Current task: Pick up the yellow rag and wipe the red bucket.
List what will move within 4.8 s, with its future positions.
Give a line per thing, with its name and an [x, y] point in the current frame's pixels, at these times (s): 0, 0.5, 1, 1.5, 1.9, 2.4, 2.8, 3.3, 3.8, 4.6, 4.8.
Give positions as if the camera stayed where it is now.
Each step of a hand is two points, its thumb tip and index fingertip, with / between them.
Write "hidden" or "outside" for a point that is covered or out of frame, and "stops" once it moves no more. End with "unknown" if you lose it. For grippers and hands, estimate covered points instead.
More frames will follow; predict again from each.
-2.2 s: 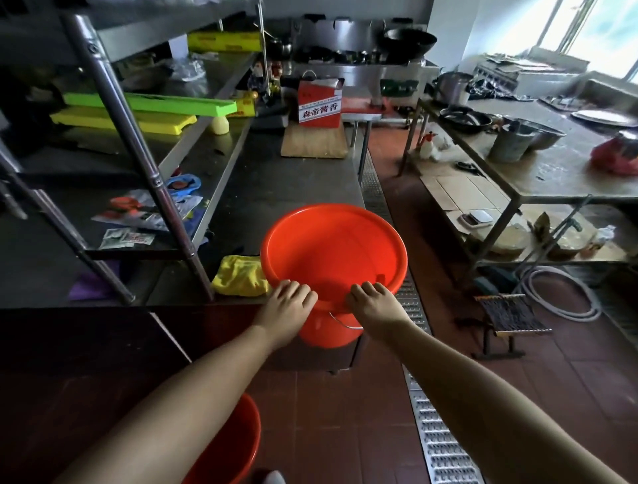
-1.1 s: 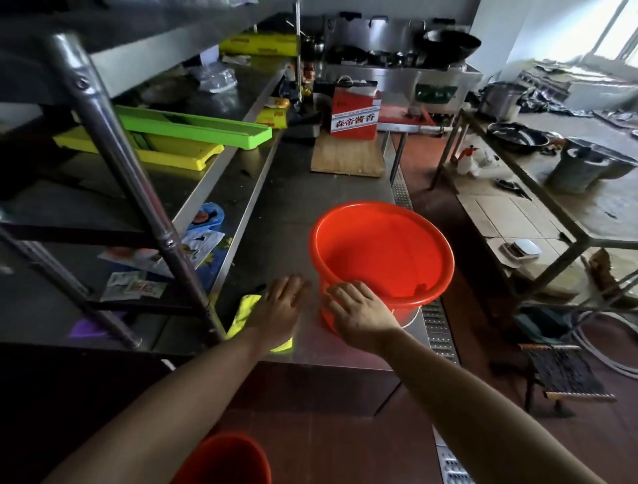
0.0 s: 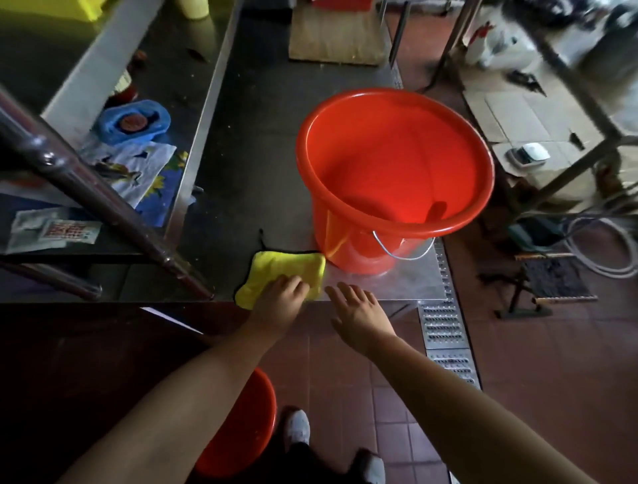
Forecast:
red plastic bucket with wire handle: [391, 178] [391, 178] [391, 178] [391, 178] [391, 178] [383, 184] [383, 188] [381, 187] [382, 188] [395, 194] [401, 196]
yellow rag with black trim: [281, 273] [437, 361] [508, 391] [502, 370] [513, 342] [519, 304] [469, 215] [412, 229] [447, 230] [458, 245] [453, 258]
left hand: [293, 301]/[296, 298] [443, 399]/[431, 353] [498, 383]/[476, 364] [501, 363]/[517, 371] [454, 290]/[444, 290] [428, 238]/[429, 217] [353, 224]/[377, 205] [349, 218]/[363, 208] [344, 230]/[363, 207] [354, 269]/[366, 254] [349, 267]/[364, 256]
right hand: [333, 319]/[329, 285] [476, 379]/[471, 357] [580, 401]/[582, 386] [512, 418]/[541, 361] [529, 361]/[555, 322] [539, 310]/[556, 277] [484, 222]/[501, 176] [433, 224]/[429, 190] [410, 247]/[404, 215] [403, 275]/[420, 244] [397, 277]/[410, 248]

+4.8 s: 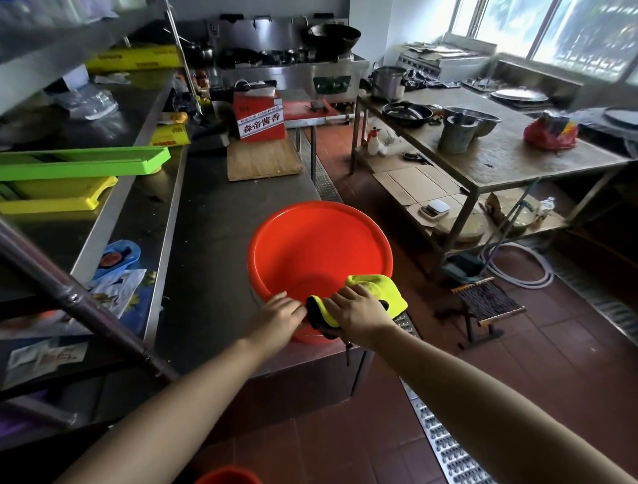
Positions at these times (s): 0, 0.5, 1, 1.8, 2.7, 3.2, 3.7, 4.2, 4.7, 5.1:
red plastic bucket with wire handle: [319, 266] [318, 271] [313, 272] [310, 272] [307, 272] [315, 267] [317, 265] [313, 263] [317, 261] [319, 260]
yellow rag with black trim: [363, 300] [363, 298] [358, 300] [354, 296] [350, 299] [348, 302] [349, 302] [344, 298] [355, 286] [361, 282]
left hand: [290, 326]/[299, 314] [291, 325]/[300, 312] [300, 318]/[298, 308] [266, 306]/[272, 289] [294, 314]/[298, 299] [291, 310]/[297, 300] [292, 303]/[306, 295] [299, 307]/[304, 291] [304, 310]/[308, 285] [283, 291]/[286, 277]
right hand: [323, 323]/[329, 300] [332, 312]/[328, 300] [325, 325]/[329, 301] [345, 314]/[346, 290] [341, 319]/[342, 294] [339, 321]/[338, 294] [332, 321]/[342, 298] [333, 315]/[333, 289] [341, 303]/[343, 278] [358, 296]/[349, 273]

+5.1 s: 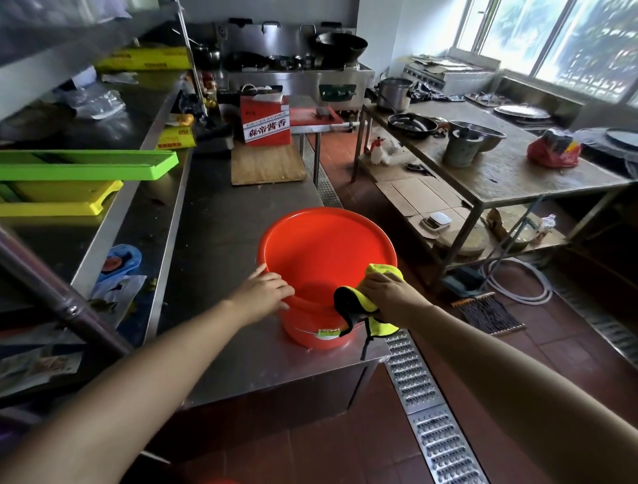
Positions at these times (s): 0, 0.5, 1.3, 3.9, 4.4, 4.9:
red plastic bucket with wire handle: [326, 273] [321, 285] [344, 323] [360, 354] [364, 351] [356, 339]
yellow rag with black trim: [369, 298] [371, 339] [375, 384] [350, 349] [358, 355] [365, 380]
left hand: [288, 305]/[292, 290] [315, 375]/[299, 354] [325, 415]/[308, 380] [311, 454]/[305, 432] [314, 447]/[308, 429] [319, 476]/[311, 440]
right hand: [366, 313]/[356, 289] [350, 344]/[359, 335] [374, 432]/[347, 386] [330, 361]/[330, 344] [337, 367]/[339, 348] [340, 400]/[341, 376]

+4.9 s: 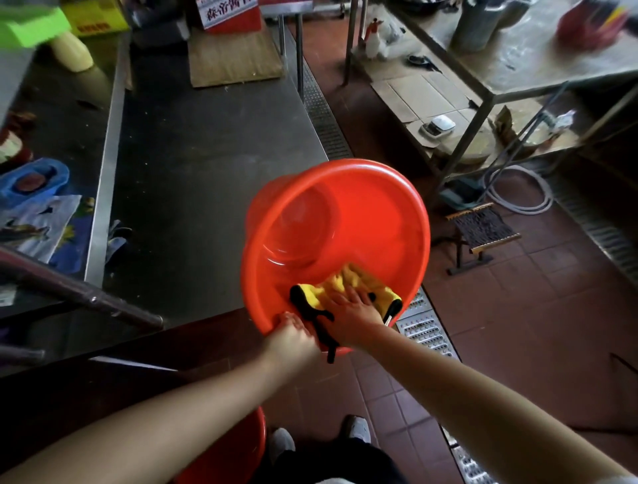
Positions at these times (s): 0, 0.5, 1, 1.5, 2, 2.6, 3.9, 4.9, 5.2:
red plastic bucket with wire handle: [334, 253] [329, 247] [343, 250] [340, 249] [330, 238] [311, 228] [343, 255] [348, 255] [347, 251]
yellow rag with black trim: [346, 294] [342, 292] [321, 268] [348, 305] [354, 300] [346, 290] [363, 282] [333, 279] [330, 264]
left hand: [295, 385]/[286, 354] [292, 364]/[280, 341] [289, 343]/[286, 331] [283, 326]/[285, 318] [263, 321]/[265, 295] [282, 336]/[278, 286] [295, 351]/[280, 332] [285, 350]/[278, 323] [276, 347]/[273, 324]
right hand: [318, 315]/[321, 292] [314, 308]/[315, 286] [298, 277]/[302, 264] [315, 326]/[320, 300] [359, 352]/[348, 314] [361, 328]/[344, 303] [329, 291]/[337, 271] [299, 277]/[310, 265] [300, 266]/[309, 254]

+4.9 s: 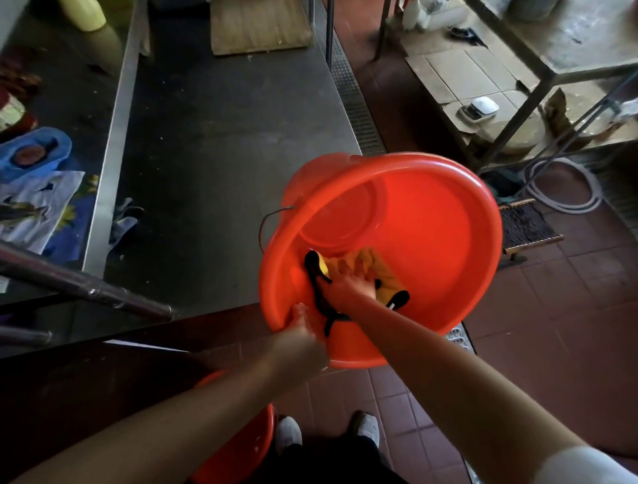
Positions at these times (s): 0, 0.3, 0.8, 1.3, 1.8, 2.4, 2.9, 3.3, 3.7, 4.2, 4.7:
red plastic bucket with wire handle: [378, 257] [376, 252] [367, 247] [359, 234] [367, 239] [355, 234] [341, 232] [321, 242] [333, 243] [346, 253] [356, 258]
yellow rag with black trim: [357, 279] [353, 262] [374, 301] [374, 298] [356, 262] [368, 302] [373, 297] [372, 296] [376, 307] [391, 285] [387, 285]
left hand: [299, 360]/[294, 329] [290, 355]/[288, 330] [287, 352]/[281, 331] [296, 347]/[283, 333] [301, 341]/[287, 330] [274, 339]/[270, 332] [274, 325]/[262, 299] [282, 354]/[278, 290] [329, 365]/[304, 324] [313, 363]/[282, 343] [317, 362]/[294, 340]
right hand: [319, 276]/[331, 262] [321, 262]/[331, 249] [334, 307]/[343, 285] [339, 309]/[342, 281] [330, 272]/[333, 254] [330, 326]/[334, 284] [371, 351]/[359, 301] [397, 347]/[378, 313] [336, 346]/[334, 301] [356, 313]/[361, 280] [353, 304]/[360, 276]

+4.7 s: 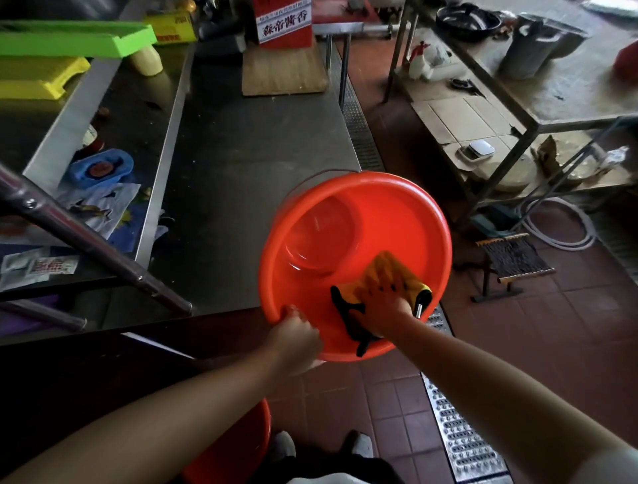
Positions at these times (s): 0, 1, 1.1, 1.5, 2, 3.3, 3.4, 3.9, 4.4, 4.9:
red plastic bucket with wire handle: [355, 265] [356, 277] [359, 276] [361, 267] [356, 261] [355, 258] [357, 259] [342, 259] [324, 250] [339, 244]
yellow rag with black trim: [382, 292] [344, 292] [360, 279] [349, 283] [375, 324] [361, 303] [366, 312] [368, 320] [378, 300] [373, 311]
left hand: [318, 351]/[299, 332] [285, 348]/[281, 331] [272, 362]/[270, 341] [297, 339]/[291, 330] [299, 343]/[292, 331] [298, 338]/[292, 338] [296, 335]/[293, 337] [285, 344]/[273, 317] [245, 318]/[250, 278] [329, 350]/[306, 319]
right hand: [351, 307]/[359, 285] [325, 306]/[324, 285] [339, 291]/[342, 273] [324, 291]/[329, 277] [342, 336]/[345, 310] [334, 317]/[333, 294] [334, 330]/[337, 301] [353, 367]/[343, 316] [389, 343]/[376, 317] [349, 358]/[355, 315]

